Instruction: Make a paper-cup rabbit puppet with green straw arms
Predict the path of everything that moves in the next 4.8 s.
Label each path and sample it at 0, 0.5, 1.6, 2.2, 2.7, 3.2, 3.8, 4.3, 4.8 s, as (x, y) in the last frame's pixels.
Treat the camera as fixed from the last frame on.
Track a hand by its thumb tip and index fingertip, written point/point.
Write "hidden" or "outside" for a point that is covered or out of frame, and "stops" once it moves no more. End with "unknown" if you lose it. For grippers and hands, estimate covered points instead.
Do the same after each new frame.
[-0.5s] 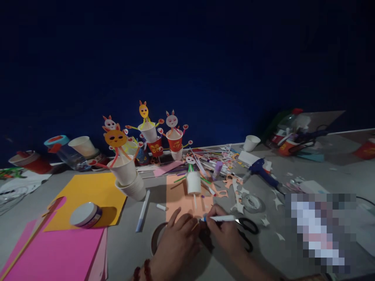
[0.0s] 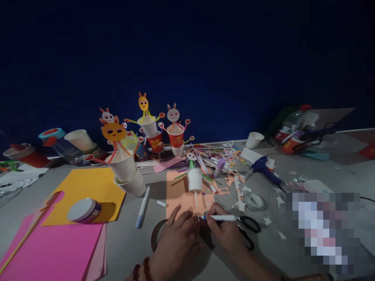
left hand: (205, 247)/(203, 222) (205, 246)/(202, 222) (205, 246)/(203, 223) (205, 246)/(203, 223) (205, 245)/(203, 223) (206, 246)/(202, 223) (205, 245)/(202, 224) (205, 246)/(203, 223) (199, 240)/(202, 223)

